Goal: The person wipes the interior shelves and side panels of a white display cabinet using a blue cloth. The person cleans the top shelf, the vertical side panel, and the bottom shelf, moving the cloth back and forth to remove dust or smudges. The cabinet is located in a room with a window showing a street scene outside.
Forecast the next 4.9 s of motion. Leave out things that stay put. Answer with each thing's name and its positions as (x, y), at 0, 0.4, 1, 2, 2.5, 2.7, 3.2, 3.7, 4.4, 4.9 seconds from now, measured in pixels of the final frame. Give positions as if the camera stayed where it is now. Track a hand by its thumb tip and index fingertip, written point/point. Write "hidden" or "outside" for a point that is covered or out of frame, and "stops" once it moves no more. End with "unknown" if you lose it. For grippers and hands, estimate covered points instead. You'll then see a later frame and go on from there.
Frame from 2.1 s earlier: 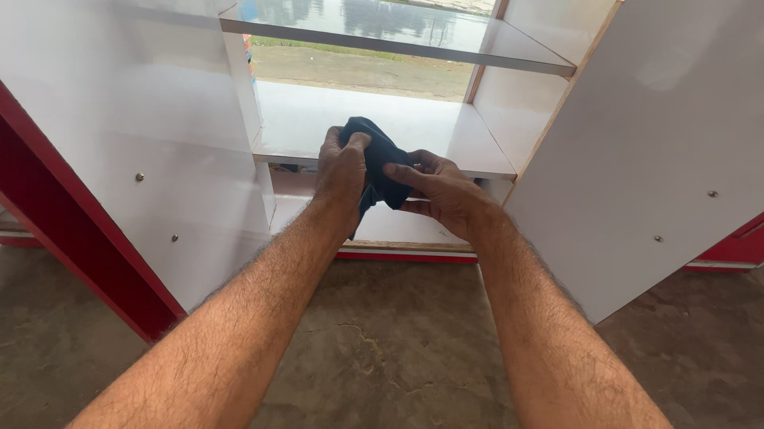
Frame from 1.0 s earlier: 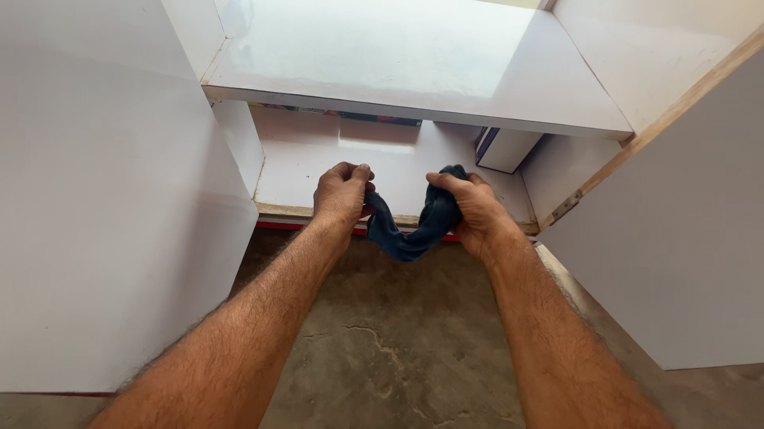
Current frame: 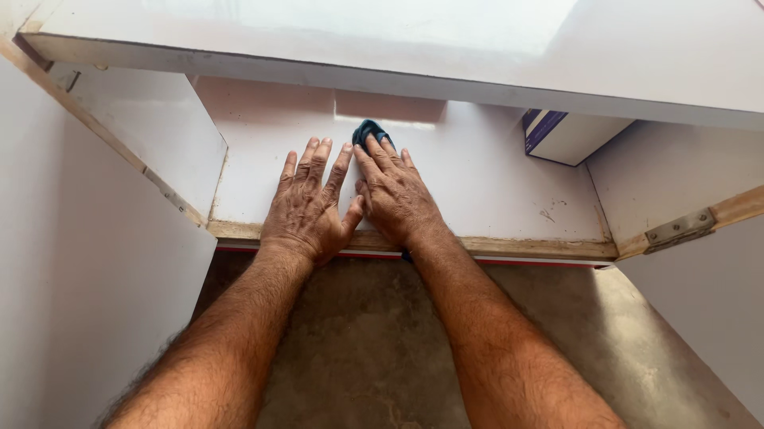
dark blue cloth: (371, 133) (445, 117) (432, 200) (507, 193) (403, 195) (426, 182) (422, 127) (250, 115) (256, 169) (279, 193)
left hand: (364, 201)/(348, 143) (367, 198)/(330, 135) (362, 189)/(318, 135) (359, 196)/(346, 147) (357, 192)/(347, 151) (361, 202)/(356, 160) (358, 195)/(307, 139) (302, 169)/(277, 125) (241, 236)/(230, 178) (242, 220)/(231, 182)
right hand: (359, 181)/(361, 147) (439, 150)/(433, 112) (353, 173)/(335, 120) (499, 208)/(493, 199) (397, 223)/(372, 205) (451, 200)/(432, 180) (400, 137)/(403, 110) (255, 116)/(254, 106) (228, 214)/(214, 189) (244, 247)/(234, 229)

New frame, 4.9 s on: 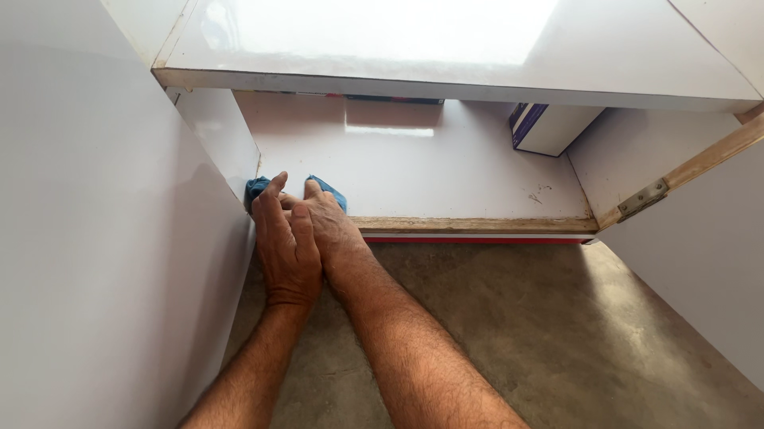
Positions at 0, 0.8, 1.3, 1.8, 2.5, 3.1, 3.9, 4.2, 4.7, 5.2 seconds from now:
dark blue cloth: (313, 188) (398, 130) (459, 133) (523, 130) (424, 133) (565, 155) (562, 183) (461, 193) stops
left hand: (296, 205)/(280, 176) (417, 194)/(398, 148) (419, 199)/(401, 156) (423, 196)/(401, 163) (415, 201)/(398, 162) (417, 197)/(395, 164) (419, 202)/(396, 172) (425, 206)/(416, 165) (423, 204)/(412, 169) (423, 203)/(407, 174)
right hand: (286, 237)/(275, 222) (413, 161)/(398, 141) (461, 160)/(447, 141) (468, 128)/(483, 127) (431, 153)/(415, 141) (542, 184)/(547, 172) (531, 208)/(541, 205) (497, 205)/(504, 186) (557, 231)/(573, 230) (548, 212)/(567, 216)

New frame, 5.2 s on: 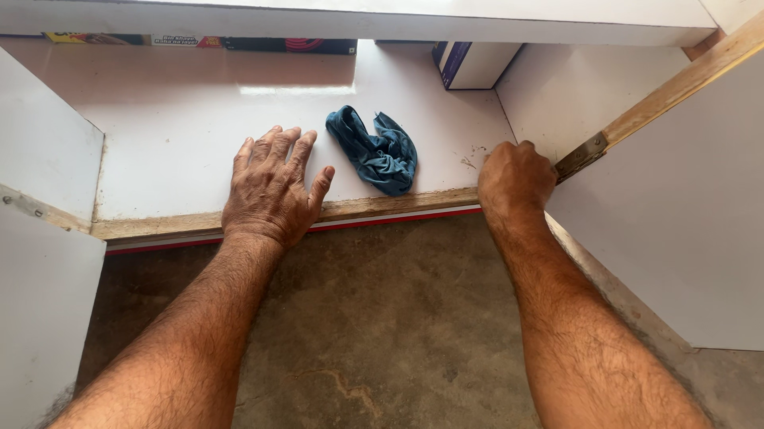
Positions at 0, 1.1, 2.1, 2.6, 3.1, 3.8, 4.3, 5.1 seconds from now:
dark blue cloth: (377, 153) (377, 150) (366, 158) (360, 158) (372, 154) (360, 167) (352, 175) (263, 220)
left hand: (330, 172)/(309, 135) (322, 173)/(384, 146) (330, 200)/(354, 162) (325, 204)/(350, 164) (324, 164)/(317, 134) (334, 167)/(314, 145) (254, 151)/(238, 122) (248, 193)/(235, 162)
right hand: (486, 165)/(507, 167) (462, 164)/(477, 150) (492, 265)/(484, 263) (445, 219)/(441, 201) (348, 187)/(349, 169) (486, 155)/(506, 137) (281, 181)/(276, 173) (281, 171)/(276, 177)

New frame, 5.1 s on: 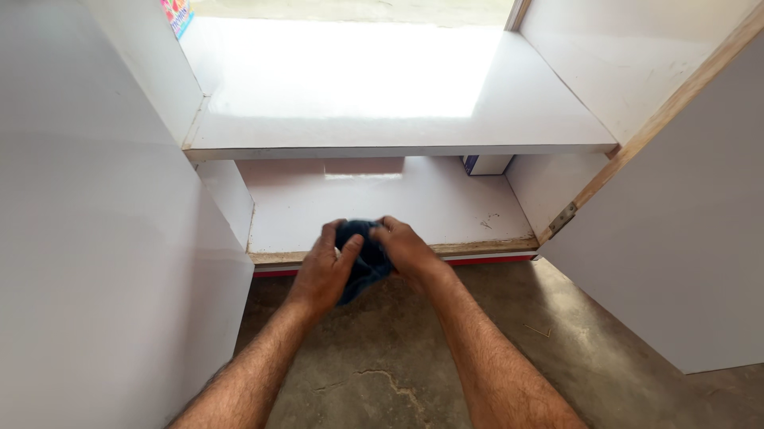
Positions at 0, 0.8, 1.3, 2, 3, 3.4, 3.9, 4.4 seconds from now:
dark blue cloth: (362, 256) (442, 162) (562, 44) hidden outside outside hidden hidden
left hand: (357, 239)/(344, 223) (414, 177)/(382, 165) outside unknown
right hand: (373, 228)/(366, 233) (483, 113)/(453, 114) outside unknown

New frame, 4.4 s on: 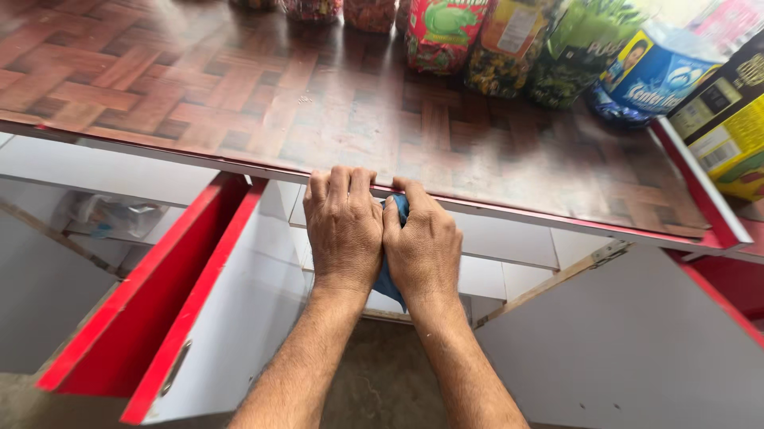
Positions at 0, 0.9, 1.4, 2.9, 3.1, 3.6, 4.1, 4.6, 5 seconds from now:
dark blue cloth: (392, 244) hidden hidden outside outside outside outside outside outside
left hand: (370, 196)/(370, 178) (438, 184)/(356, 181) unknown
right hand: (392, 199)/(396, 182) (520, 271)/(505, 234) unknown

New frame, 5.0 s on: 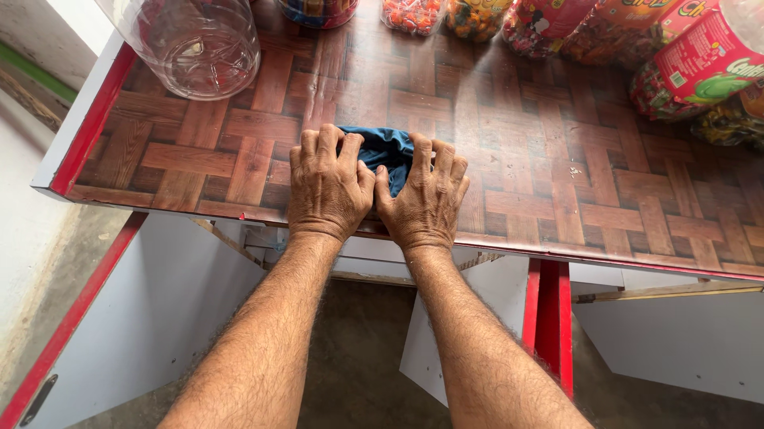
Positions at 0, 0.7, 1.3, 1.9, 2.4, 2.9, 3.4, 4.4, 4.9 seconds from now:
dark blue cloth: (382, 154) (444, 238) (444, 238) (444, 238) (444, 238) (444, 238) (444, 238) (453, 275) (396, 275)
left hand: (361, 166)/(355, 145) (363, 152)/(363, 126) (373, 235)/(373, 212) (390, 231)/(377, 201) (387, 239)/(385, 204) (382, 242)/(382, 209) (455, 194)/(479, 166) (425, 240)/(421, 236) (395, 192)/(383, 197)
right hand: (382, 172)/(414, 137) (409, 152)/(432, 140) (389, 227)/(401, 209) (394, 228)/(412, 205) (399, 209)/(416, 207) (403, 208)/(416, 209) (412, 210)/(422, 201) (449, 204)/(426, 194) (409, 238)/(404, 217)

